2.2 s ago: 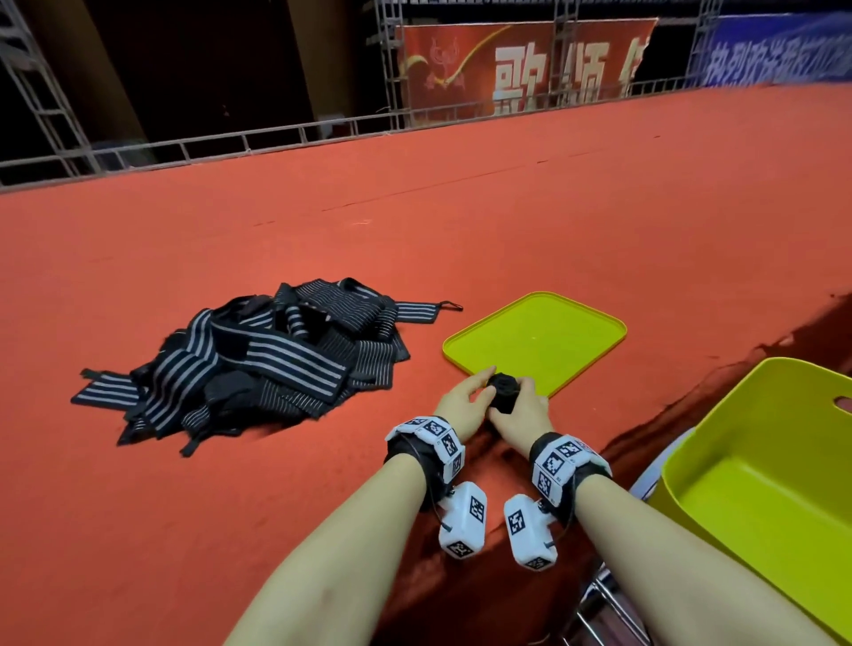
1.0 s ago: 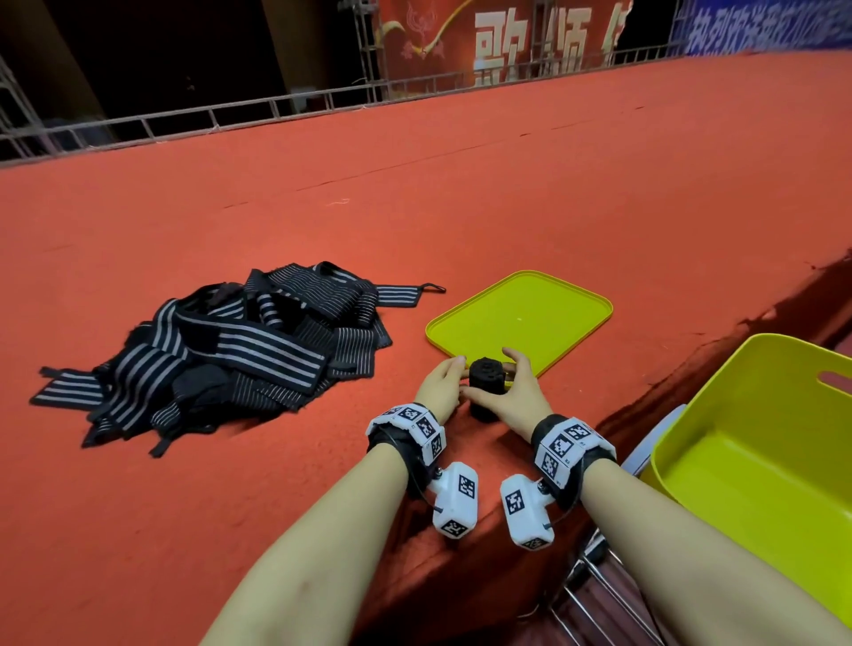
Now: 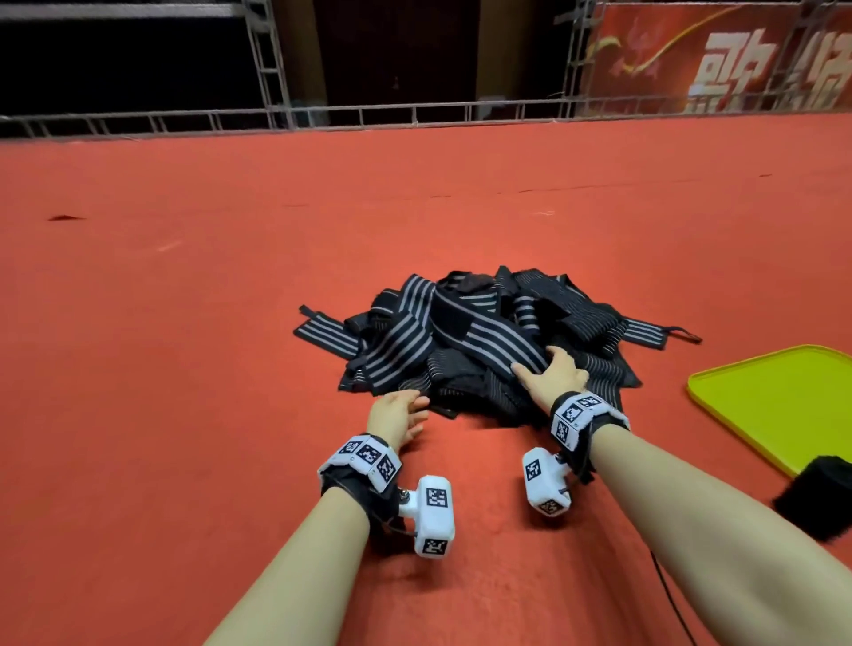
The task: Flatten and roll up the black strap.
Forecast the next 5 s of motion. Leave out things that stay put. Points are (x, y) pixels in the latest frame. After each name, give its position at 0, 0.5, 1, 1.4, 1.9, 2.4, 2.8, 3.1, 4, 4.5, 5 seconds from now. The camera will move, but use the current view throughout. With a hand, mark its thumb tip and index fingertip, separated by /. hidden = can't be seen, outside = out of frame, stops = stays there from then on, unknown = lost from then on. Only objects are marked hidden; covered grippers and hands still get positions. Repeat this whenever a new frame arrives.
black strap with grey stripes: (459, 322) (471, 351) (509, 418) (430, 411) (424, 537) (428, 537) (430, 551) stops
black strap with grey stripes: (397, 346) (397, 346) (397, 346) (397, 346) (397, 346) (397, 346) (397, 346) (397, 346) (369, 381) (346, 431) (401, 419)
left hand: (413, 394)/(421, 393) (437, 359)/(471, 380) (454, 370)/(478, 372) (351, 404)/(328, 360) unknown
right hand: (514, 364)/(548, 352) (489, 339)/(502, 344) (514, 359)/(490, 398) (510, 425)/(500, 417) (566, 488)/(597, 483) (618, 476)/(634, 461) (495, 410)/(502, 397) (408, 370)/(413, 363) (374, 420)/(375, 421) (382, 417)/(373, 420) (506, 353)/(478, 353)

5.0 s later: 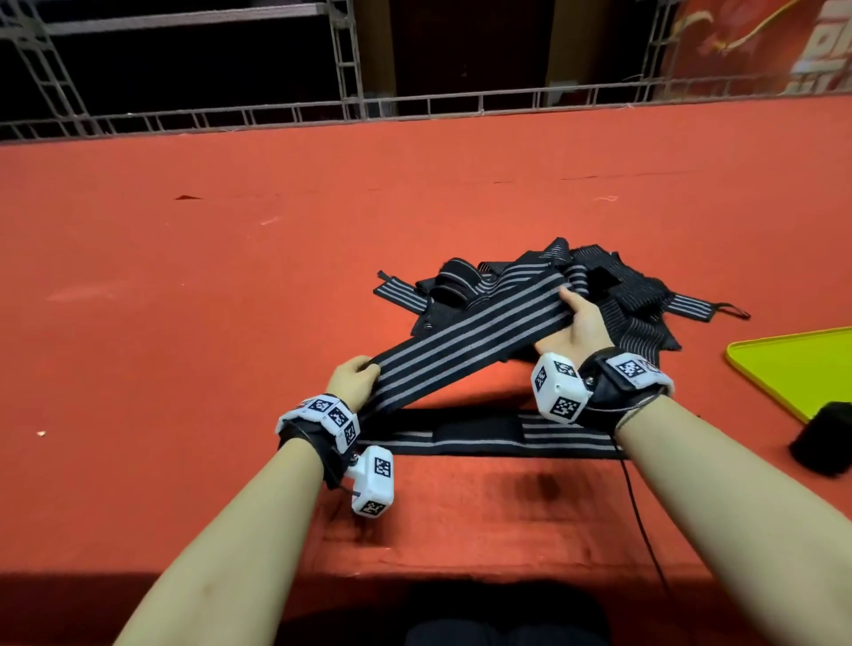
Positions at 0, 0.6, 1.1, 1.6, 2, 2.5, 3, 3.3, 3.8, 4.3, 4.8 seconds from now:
black strap with grey stripes: (466, 344) (477, 384) (474, 417) (472, 422) (477, 404) (530, 279) (478, 344) (476, 343) (489, 332) (495, 337) (479, 378)
left hand: (376, 370)/(385, 373) (335, 382)/(331, 372) (328, 402)/(322, 404) (322, 411)/(313, 413) (326, 382)/(327, 384) (496, 312)/(482, 283) (436, 309)/(438, 317) (427, 309)/(433, 311) (403, 298)/(406, 286) (379, 314)/(383, 300) (358, 369)/(360, 376)
right hand: (553, 292)/(531, 291) (624, 346)/(606, 346) (613, 398)/(606, 402) (640, 409)/(643, 420) (648, 351)/(646, 343) (546, 169)/(556, 178) (498, 378)/(510, 330) (498, 394)/(508, 337) (563, 372)/(540, 333) (613, 375)/(595, 359) (611, 407)/(587, 388)

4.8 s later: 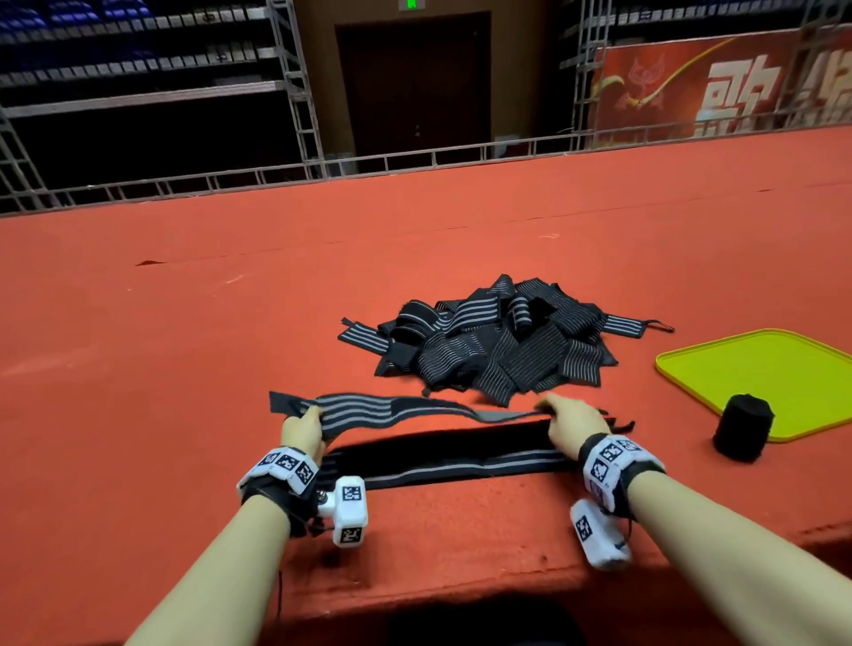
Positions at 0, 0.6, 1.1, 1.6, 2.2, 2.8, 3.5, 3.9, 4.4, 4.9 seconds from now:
black strap with grey stripes: (437, 408) (432, 414) (432, 436) (431, 438) (434, 434) (435, 437) (442, 442) stops
left hand: (322, 411)/(325, 418) (340, 408)/(345, 410) (334, 448)/(330, 458) (307, 449)/(310, 455) (312, 450)/(315, 454) (328, 452)/(317, 458) (332, 434)/(320, 448) (309, 445)/(314, 457) (312, 442)/(316, 446) (304, 430)/(314, 435)
right hand: (556, 421)/(535, 407) (458, 460)/(447, 443) (492, 444)/(503, 414) (536, 426)/(588, 414) (579, 428)/(599, 420) (570, 407)/(583, 406) (584, 418)/(595, 422) stops

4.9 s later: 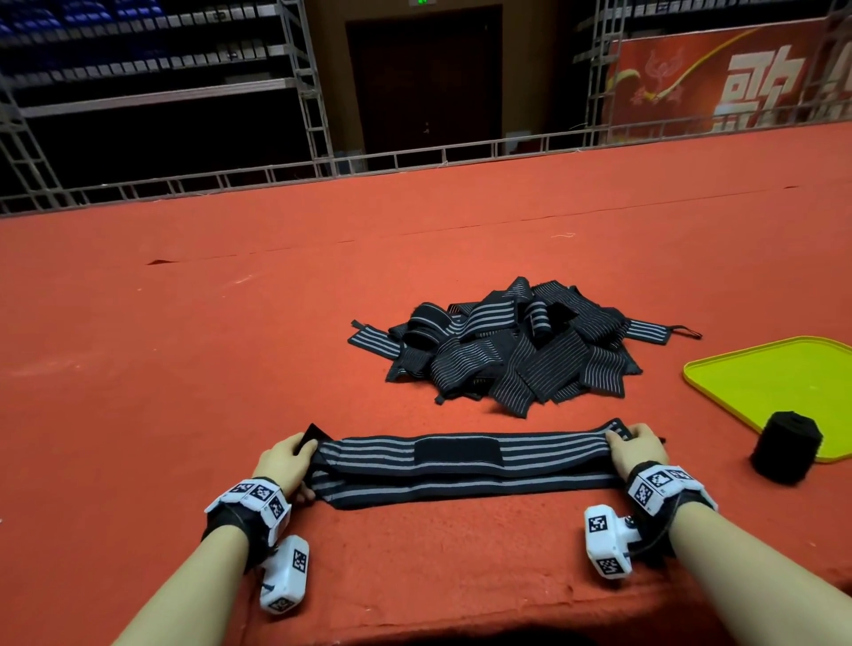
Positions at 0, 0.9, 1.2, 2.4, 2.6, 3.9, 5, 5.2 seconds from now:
black strap with grey stripes: (461, 489) (461, 489) (461, 489) (482, 495) (479, 500) (471, 497) stops
black strap with grey stripes: (458, 452) (455, 456) (457, 455) (480, 467) (476, 475) (467, 474) stops
left hand: (313, 441)/(323, 447) (314, 452)/(316, 456) (306, 434)/(311, 442) (312, 466)/(321, 473) (310, 475)/(319, 481) (297, 500)/(295, 503) (300, 506)/(288, 528) (295, 510)/(285, 524)
right hand: (610, 434)/(620, 439) (597, 425)/(605, 422) (608, 411)/(613, 407) (650, 431)/(658, 425) (639, 433)/(646, 426) (632, 434)/(639, 430) (645, 449)/(654, 448) (647, 454)/(663, 453)

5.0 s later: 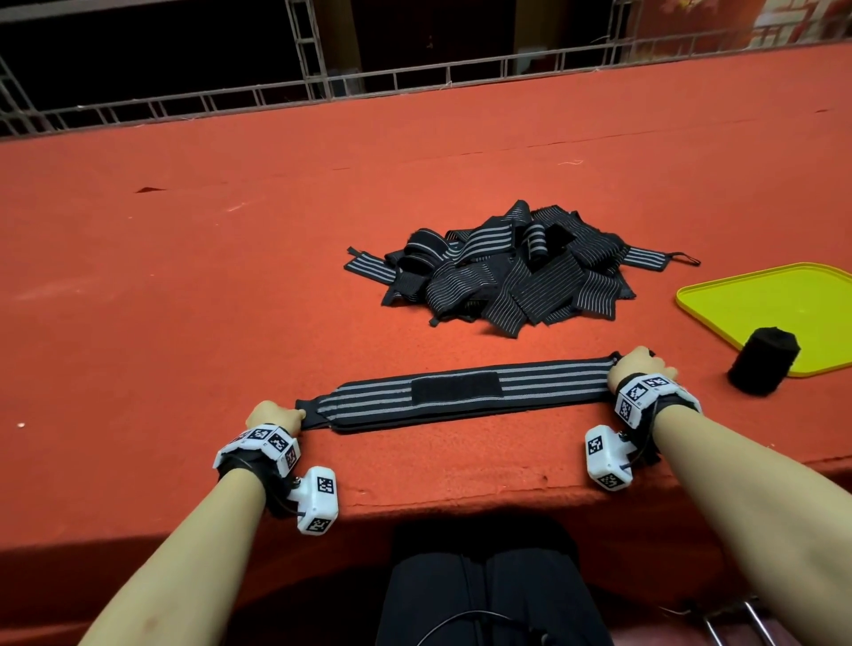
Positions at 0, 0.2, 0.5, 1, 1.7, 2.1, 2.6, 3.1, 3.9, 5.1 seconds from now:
black strap with grey stripes: (457, 388) (457, 387) (457, 387) (456, 387) (456, 385) (457, 387) (455, 384) (459, 385) (484, 386) (441, 393)
left hand: (300, 413)/(290, 430) (296, 416)/(287, 427) (301, 415)/(295, 426) (318, 394)/(313, 382) (370, 406)/(373, 399) (372, 405)/(374, 400) (371, 405)/(373, 399) (423, 384)/(424, 386) (474, 381)/(477, 382) (581, 366)/(581, 372)
right hand: (628, 365)/(637, 366) (629, 370)/(645, 370) (628, 369)/(644, 370) (614, 369)/(621, 372) (603, 369)/(608, 367) (615, 374)/(623, 367) (606, 373)/(612, 376) (609, 370)/(608, 371) (596, 370)/(605, 370) (600, 367)/(601, 369)

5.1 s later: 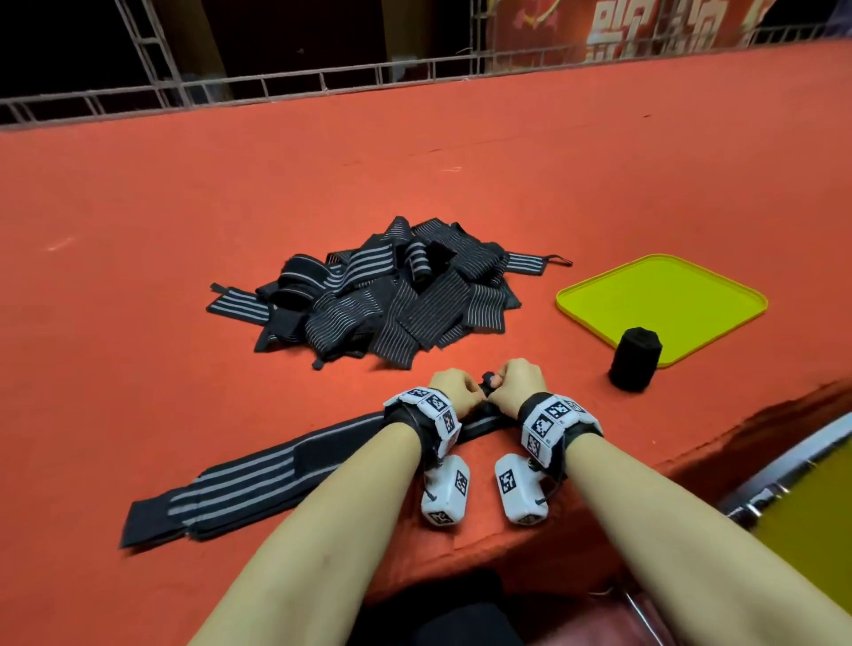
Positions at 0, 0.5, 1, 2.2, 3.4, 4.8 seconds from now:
black strap with grey stripes: (333, 453) (333, 457) (334, 453) (330, 448) (318, 443) (386, 438)
left hand: (479, 393)/(480, 398) (480, 392)/(483, 396) (489, 391)/(486, 399) (490, 387)/(470, 394) (452, 394)/(441, 400) (377, 418)/(379, 417)
right hand: (497, 390)/(498, 392) (492, 388)/(494, 386) (493, 392)/(499, 390) (483, 401)/(489, 395) (458, 403)/(478, 400) (428, 411)/(455, 387)

